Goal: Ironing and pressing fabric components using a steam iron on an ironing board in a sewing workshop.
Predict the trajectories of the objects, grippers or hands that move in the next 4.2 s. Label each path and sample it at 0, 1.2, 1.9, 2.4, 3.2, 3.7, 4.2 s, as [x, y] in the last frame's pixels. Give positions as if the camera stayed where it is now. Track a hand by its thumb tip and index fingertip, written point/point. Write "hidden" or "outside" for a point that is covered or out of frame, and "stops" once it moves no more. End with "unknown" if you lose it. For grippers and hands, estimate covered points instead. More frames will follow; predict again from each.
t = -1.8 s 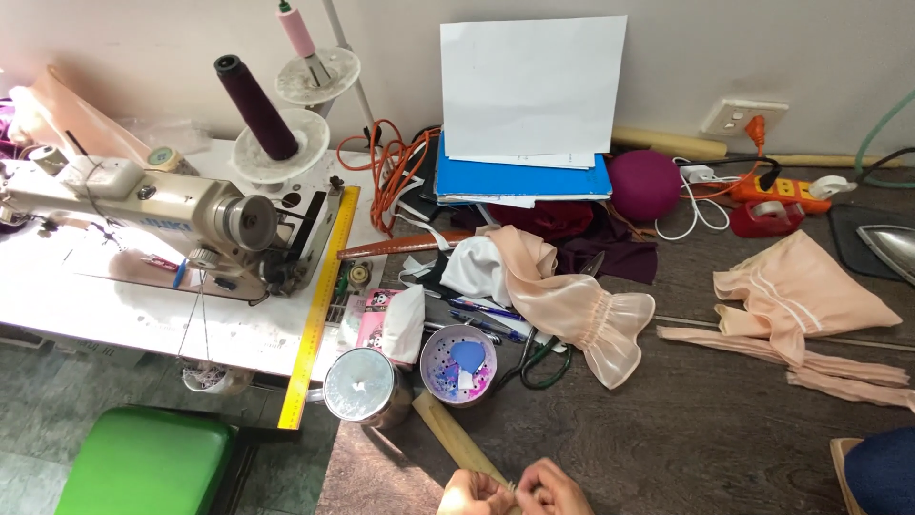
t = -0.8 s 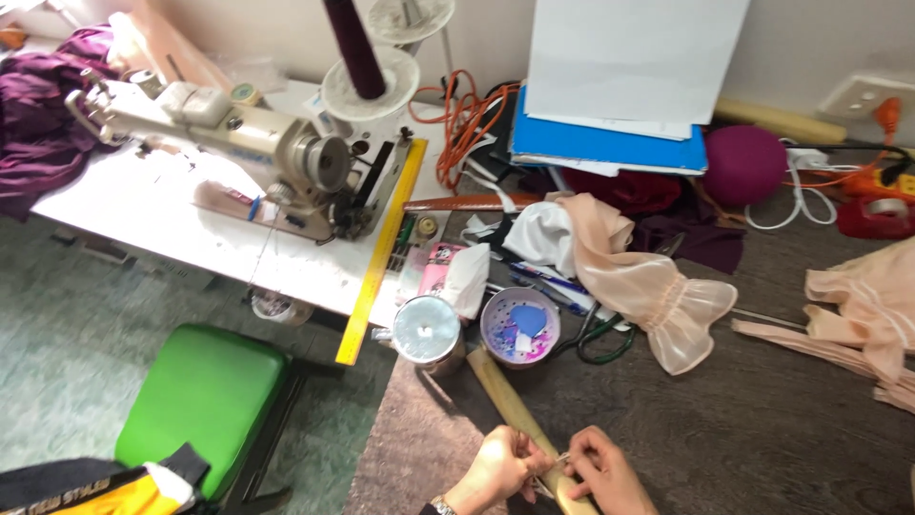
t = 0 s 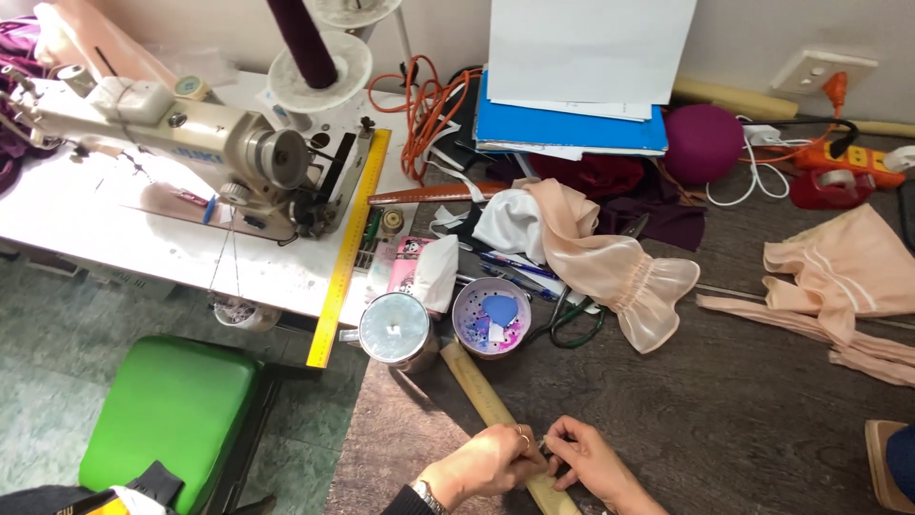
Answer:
rolled tan paper pattern: [515, 441] [520, 451] [503, 420] [496, 407] [519, 435] [517, 438] [497, 407]
thin peach tie string: [540, 446] [531, 443] hidden hidden [529, 436] [522, 444] hidden
left hand: [538, 469]/[540, 472] [538, 446]/[526, 444] unknown
right hand: [543, 434]/[551, 447] [535, 454]/[543, 463] [535, 444]/[537, 450] [530, 434]/[537, 441] [538, 443]/[533, 446] [535, 442]/[532, 450] [527, 437]/[529, 446]

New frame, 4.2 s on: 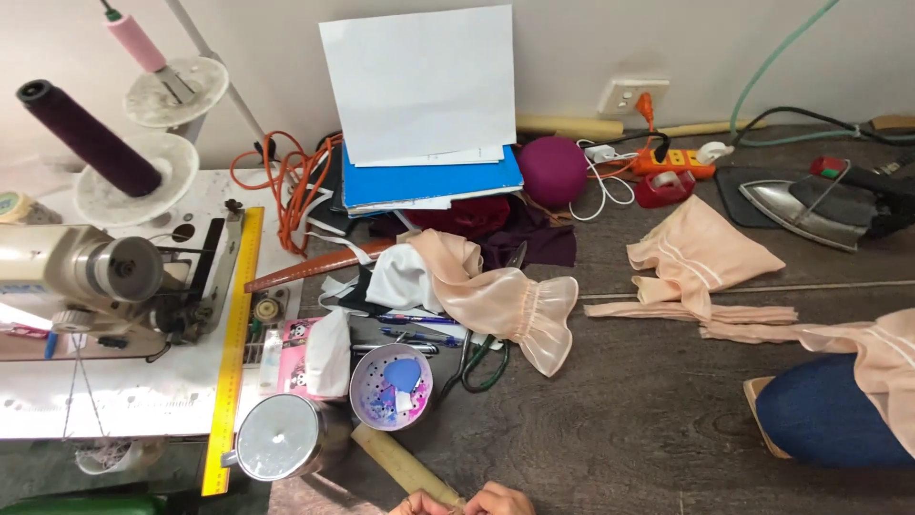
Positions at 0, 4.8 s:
large plum velvet fabric: [526, 240] [622, 367]
left hand: [452, 501]/[443, 506] [474, 491]/[484, 473]
right hand: [466, 509]/outside [820, 455]/[793, 445]

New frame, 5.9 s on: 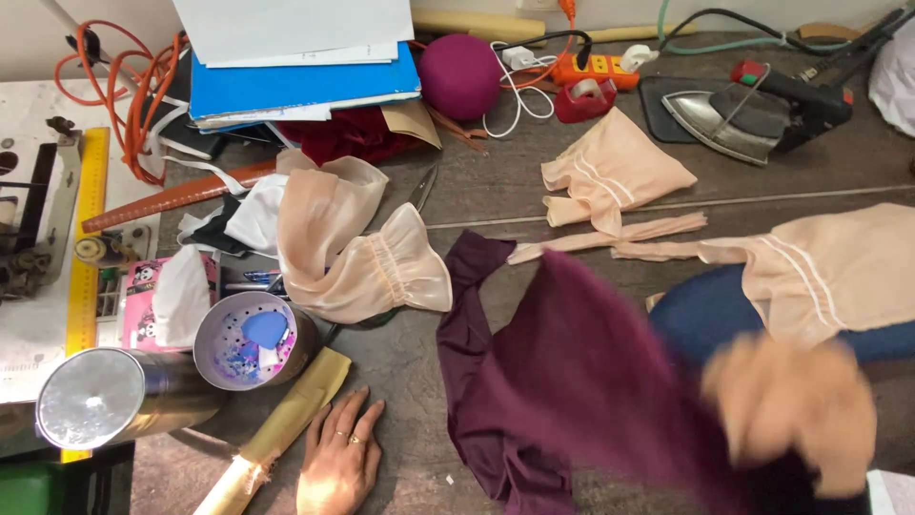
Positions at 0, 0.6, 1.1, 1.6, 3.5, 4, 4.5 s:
large plum velvet fabric: [600, 379] [582, 430] [660, 374] [625, 426] [520, 327] [413, 144] [417, 160]
small plum fabric piece: [466, 308] [466, 308] [466, 308] [466, 308] [466, 308] [466, 308] [480, 288]
left hand: [372, 441]/[379, 403] [638, 497]/[631, 395] [473, 385]/[450, 375] [408, 504]/[423, 456] [505, 363]/[505, 347] unknown
right hand: [799, 432]/[755, 465] [607, 418]/[584, 415] unknown

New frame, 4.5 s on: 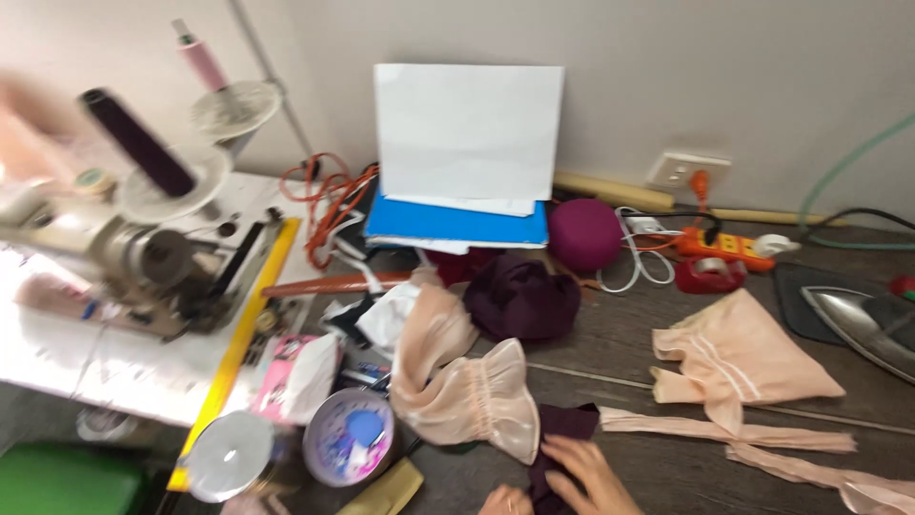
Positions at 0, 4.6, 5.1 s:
steam iron: [869, 326] [869, 326] [907, 331]
right hand: [550, 478]/[542, 445] outside outside

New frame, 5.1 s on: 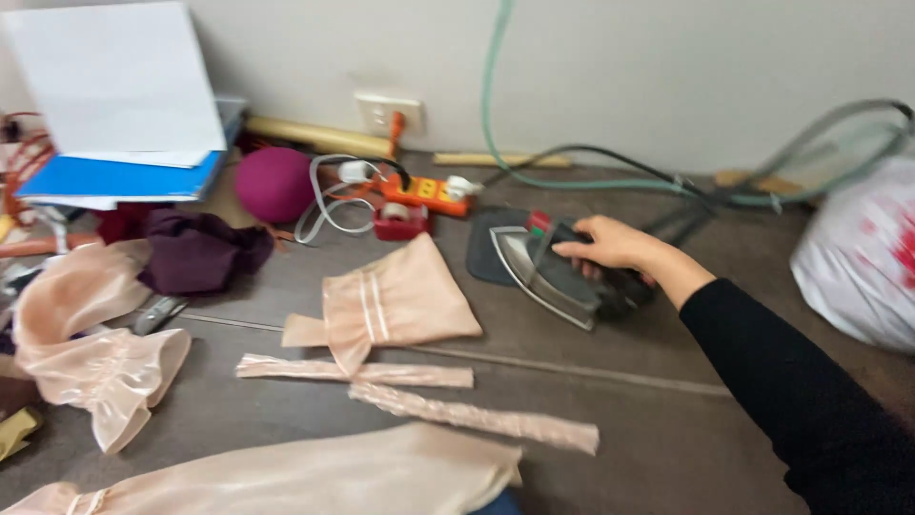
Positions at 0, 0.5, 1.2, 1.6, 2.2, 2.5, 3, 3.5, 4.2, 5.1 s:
steam iron: [569, 272] [557, 306] outside outside outside outside outside outside [584, 506] [433, 358]
long peach ruffled sleeve: [300, 479] outside outside outside outside outside outside outside outside outside
right hand: [556, 247]/[572, 258] [527, 278]/[556, 292] outside outside outside outside outside outside [547, 424]/[610, 505] [318, 365]/[310, 320]

